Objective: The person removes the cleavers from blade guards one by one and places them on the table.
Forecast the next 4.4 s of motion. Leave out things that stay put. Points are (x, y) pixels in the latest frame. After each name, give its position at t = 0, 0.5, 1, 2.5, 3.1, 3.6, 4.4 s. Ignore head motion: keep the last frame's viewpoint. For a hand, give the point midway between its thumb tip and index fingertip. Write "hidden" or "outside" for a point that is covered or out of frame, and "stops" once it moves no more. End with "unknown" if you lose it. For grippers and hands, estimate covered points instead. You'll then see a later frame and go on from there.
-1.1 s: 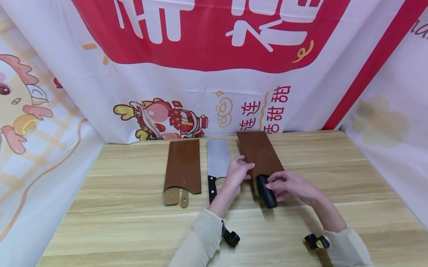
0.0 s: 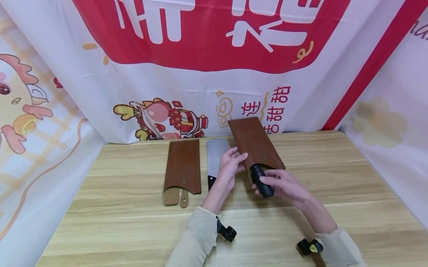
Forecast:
brown leather blade guard: (255, 145) (254, 144) (253, 145) (240, 140) (239, 139) (233, 139) (226, 141)
black cleaver: (257, 171) (256, 171) (255, 172) (252, 168) (253, 167) (257, 161) (262, 152)
left hand: (241, 151) (243, 152) (242, 153) (229, 147) (227, 146) (222, 142) (223, 145)
right hand: (254, 177) (253, 179) (252, 179) (253, 187) (258, 187) (269, 174) (285, 156)

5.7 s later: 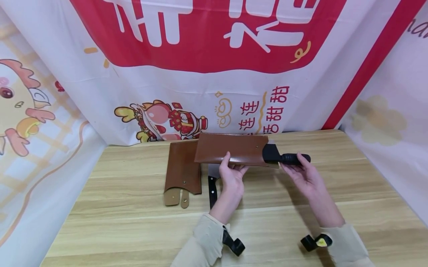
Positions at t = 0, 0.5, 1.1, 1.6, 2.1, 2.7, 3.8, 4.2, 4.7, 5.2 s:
brown leather blade guard: (232, 148) (232, 149) (234, 147) (233, 146) (234, 146) (222, 142) (213, 140) (208, 140) (221, 144) (238, 150)
black cleaver: (271, 154) (271, 153) (273, 152) (272, 152) (273, 151) (276, 147) (292, 145) (296, 142) (297, 139) (290, 141)
left hand: (227, 151) (224, 151) (216, 149) (214, 148) (214, 147) (203, 145) (199, 140) (198, 141) (207, 141) (221, 144)
right hand: (291, 156) (292, 154) (294, 154) (294, 154) (296, 152) (305, 149) (327, 145) (331, 148) (331, 147) (322, 149)

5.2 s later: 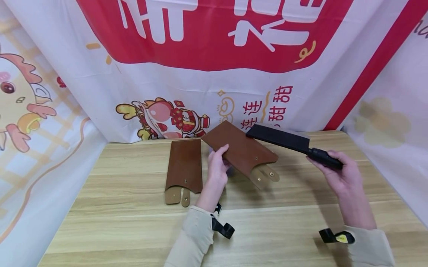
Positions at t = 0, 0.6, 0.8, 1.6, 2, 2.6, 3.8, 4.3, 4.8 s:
brown leather blade guard: (240, 150) (241, 148) (240, 148) (240, 148) (241, 148) (246, 152) (252, 163) stops
black cleaver: (292, 142) (287, 141) (286, 142) (284, 149) (286, 144) (294, 141) (296, 145) (295, 148) (293, 151)
left hand: (223, 143) (225, 143) (224, 143) (224, 142) (223, 140) (231, 146) (237, 152) stops
right hand: (325, 150) (319, 154) (319, 154) (304, 171) (304, 167) (307, 161) (305, 162) (303, 165) (300, 168)

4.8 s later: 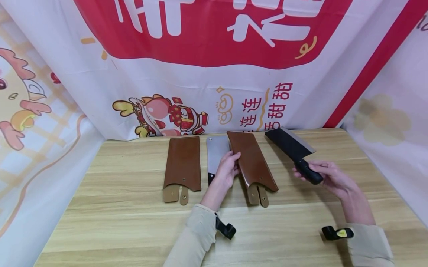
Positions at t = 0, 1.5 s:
black cleaver: (293, 149) (285, 159)
right hand: (300, 166) (288, 178)

